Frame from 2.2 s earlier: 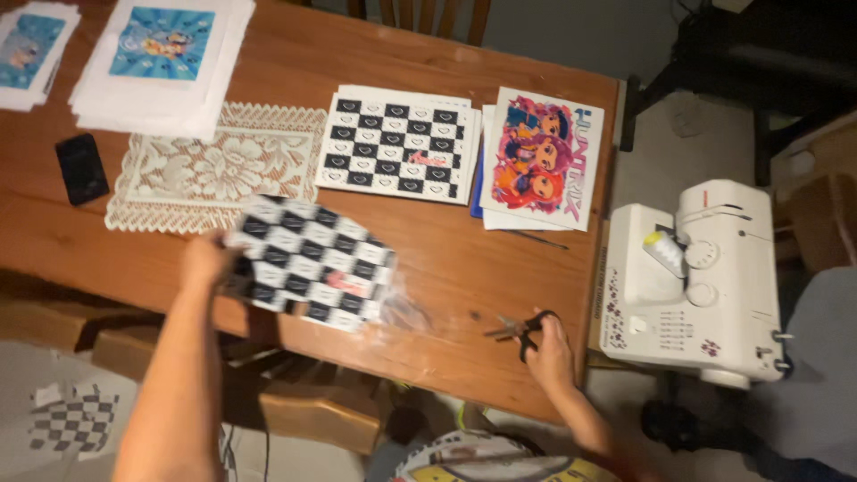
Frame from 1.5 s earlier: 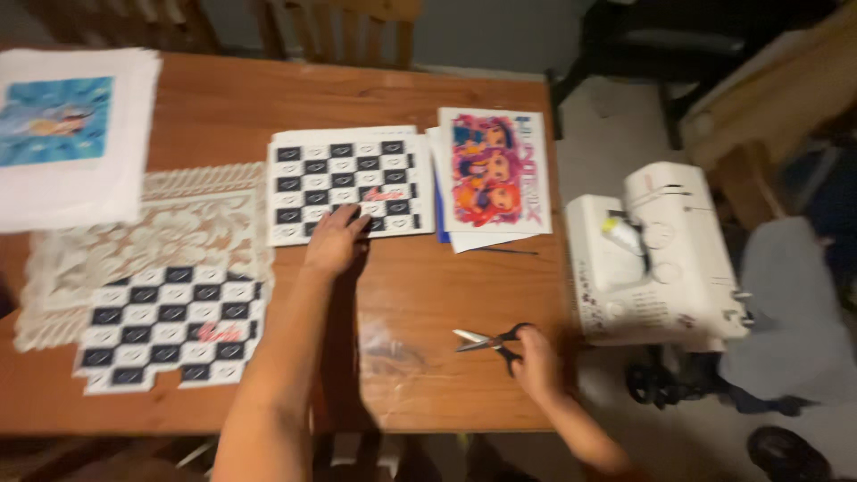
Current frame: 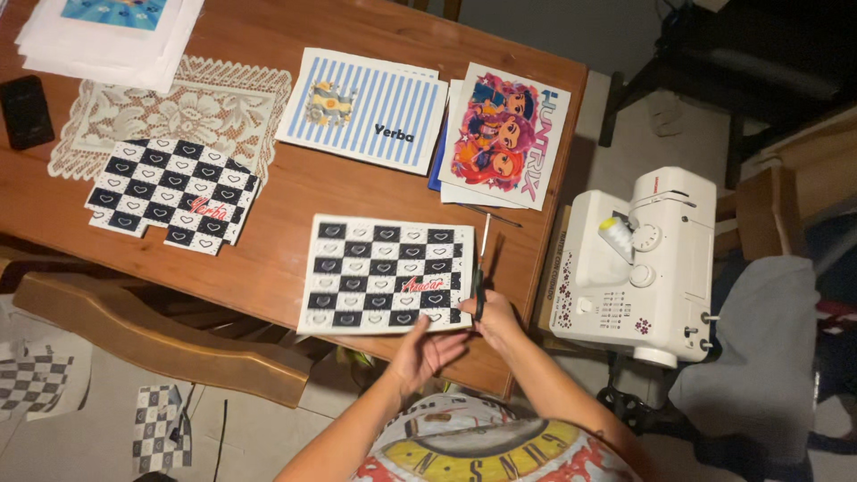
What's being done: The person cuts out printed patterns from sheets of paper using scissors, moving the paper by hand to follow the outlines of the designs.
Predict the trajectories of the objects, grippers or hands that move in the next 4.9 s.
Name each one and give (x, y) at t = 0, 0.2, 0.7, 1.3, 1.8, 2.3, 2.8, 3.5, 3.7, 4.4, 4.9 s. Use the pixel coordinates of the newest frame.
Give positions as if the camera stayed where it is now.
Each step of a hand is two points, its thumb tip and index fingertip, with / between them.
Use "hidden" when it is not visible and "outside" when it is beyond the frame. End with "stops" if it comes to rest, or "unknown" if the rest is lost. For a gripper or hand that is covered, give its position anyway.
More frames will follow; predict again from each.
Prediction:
black-handled scissors: (481, 274) (483, 286) (491, 350) (485, 342) (487, 341) (489, 341) (487, 343) (487, 341) (487, 339) (487, 334) (485, 332)
left hand: (431, 313)/(451, 320) (440, 309)/(442, 314) (452, 314)/(448, 313) (454, 311)/(450, 310) (454, 316)/(450, 314) (453, 317)/(448, 315) (449, 316)/(445, 315) (452, 319)/(448, 316) stops
right hand: (451, 303)/(463, 300) (458, 301)/(469, 305) (478, 367)/(483, 389) (469, 356)/(475, 379) (469, 357)/(477, 379) (469, 360)/(483, 382) (469, 359)/(478, 383) (467, 357)/(480, 379) (468, 357)/(483, 379) (467, 348)/(480, 371) (469, 350)/(478, 368)

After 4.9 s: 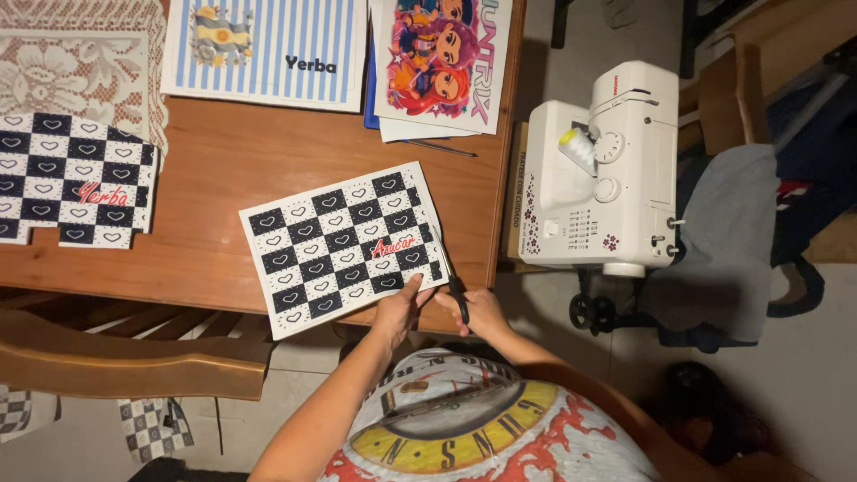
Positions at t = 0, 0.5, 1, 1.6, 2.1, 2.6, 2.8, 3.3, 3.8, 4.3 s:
black-handled scissors: (454, 280) (456, 275) (455, 271) (455, 267) (456, 265) (455, 259) (458, 254) (463, 251) (467, 256) (469, 268)
checkered "Azucar" sheet: (344, 248) (348, 249) (352, 252) (355, 255) (358, 259) (358, 258) (364, 260) (369, 261) (357, 246) (349, 242)
left hand: (422, 276)/(421, 278) (426, 283)/(422, 285) (428, 285)/(424, 288) (431, 285)/(428, 286) (430, 284)/(430, 286) (433, 288)/(433, 289) (435, 288)/(435, 289) (436, 301)/(437, 307) (408, 311)/(400, 303) (389, 315)/(381, 304)
right hand: (440, 302)/(452, 318) (438, 290)/(450, 309) (434, 284)/(450, 304) (433, 279)/(450, 298) (432, 275)/(450, 297) (435, 269)/(453, 294) (433, 263)/(451, 287) (442, 259)/(459, 284) (453, 273)/(474, 293) (462, 290)/(488, 298)

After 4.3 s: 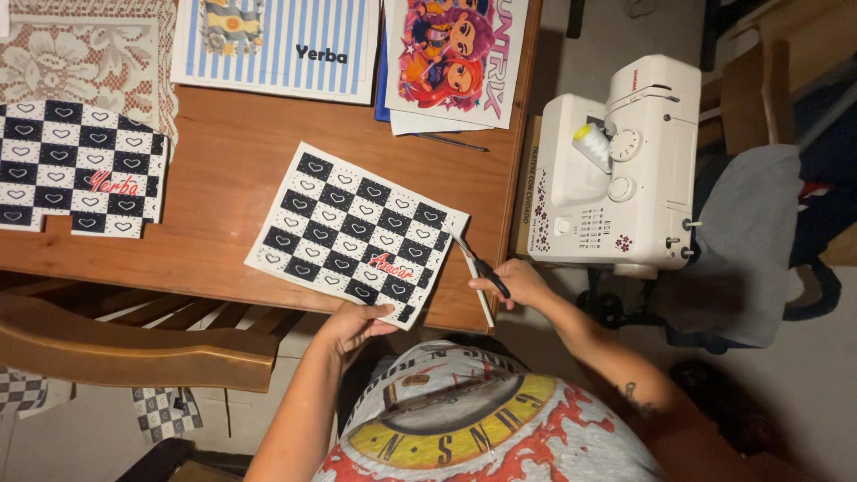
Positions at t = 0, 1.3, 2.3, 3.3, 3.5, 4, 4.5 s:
checkered "Azucar" sheet: (358, 236) (353, 233) (366, 244) (375, 249) stops
left hand: (396, 311)/(389, 299) (407, 245)/(377, 213) (413, 258)/(391, 226) (421, 271)/(403, 236) (422, 274)/(405, 238) (423, 276)/(407, 241) (425, 279)/(411, 243)
right hand: (471, 287)/(496, 296) (453, 298)/(478, 308) (450, 296)/(469, 305) (450, 296)/(473, 307) (442, 292)/(467, 302) (445, 291)/(472, 300) (451, 290)/(479, 299)

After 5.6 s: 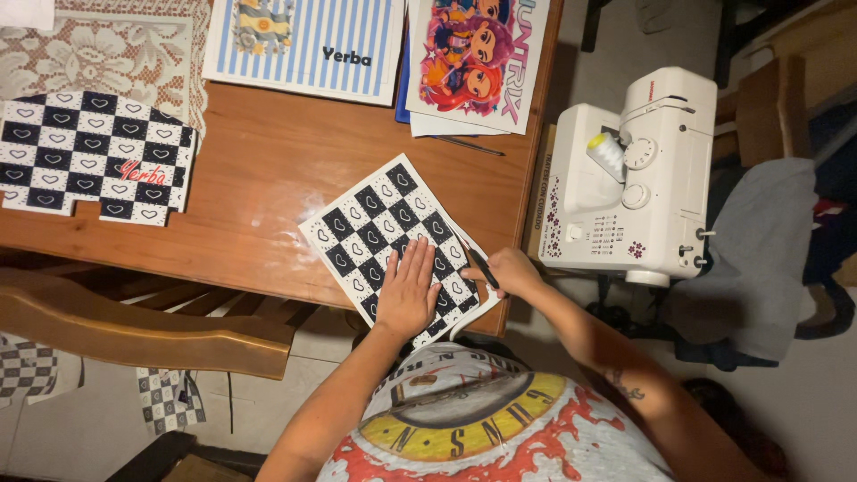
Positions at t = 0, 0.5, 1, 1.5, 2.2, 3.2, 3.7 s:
black-handled scissors: (479, 262) (475, 255) (470, 246) (466, 238) (455, 226) (443, 209) (438, 204)
right hand: (478, 278)/(488, 289) (476, 264)/(483, 282) (457, 261)/(485, 268) (469, 253)/(478, 262) (453, 243)/(471, 248) (435, 233)/(464, 233) (429, 227)/(460, 225)

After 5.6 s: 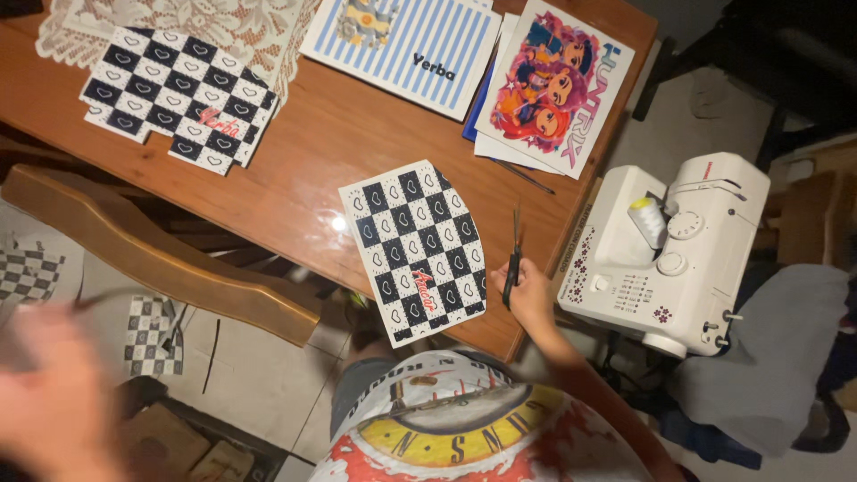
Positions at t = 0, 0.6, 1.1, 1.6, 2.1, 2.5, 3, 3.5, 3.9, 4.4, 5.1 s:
black-handled scissors: (514, 260) (508, 267) (529, 259) (528, 314) (514, 309) (518, 297) (517, 294) (517, 292) stops
checkered "Azucar" sheet: (414, 252) (412, 250) (432, 243) (415, 234) (415, 232) (415, 233) (415, 234) (414, 235) (415, 238) (415, 241) (415, 246)
left hand: (106, 291)/(90, 258) (390, 309)/(373, 306) (373, 253)/(355, 204) (460, 274)/(461, 240) (456, 270)/(462, 239) (455, 270)/(463, 239) (455, 270)/(462, 239) (454, 271)/(461, 241) (454, 276)/(461, 245) (452, 279)/(460, 248) (452, 285)/(460, 254)
right hand: (492, 275)/(503, 271) (486, 286)/(495, 281) (505, 271)/(513, 274) (521, 324)/(520, 347) (506, 322)/(508, 343) (507, 308)/(514, 328) (502, 305)/(513, 324) (502, 309)/(518, 329) (495, 302)/(512, 322) stops

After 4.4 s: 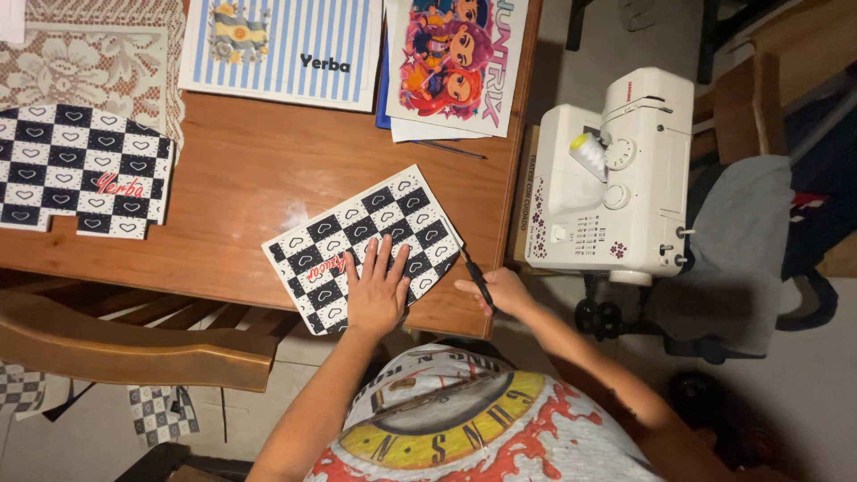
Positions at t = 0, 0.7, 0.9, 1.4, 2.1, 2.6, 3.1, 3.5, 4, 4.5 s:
black-handled scissors: (473, 269) (469, 268) (469, 266) (468, 265) (465, 265) (463, 263) (460, 258) (456, 252) (453, 248) (451, 244)
left hand: (408, 278)/(408, 245) (410, 285)/(409, 252) (410, 285)/(409, 252) (410, 287)/(411, 255) (412, 290)/(413, 258) (412, 293)/(414, 260) stops
right hand: (453, 288)/(477, 301) (455, 289)/(472, 299) (462, 291)/(475, 303) (452, 284)/(471, 296) (446, 282)/(468, 295) (444, 276)/(467, 291) (441, 274)/(466, 287) (436, 266)/(460, 280) (430, 262)/(455, 275) (430, 258)/(456, 274)

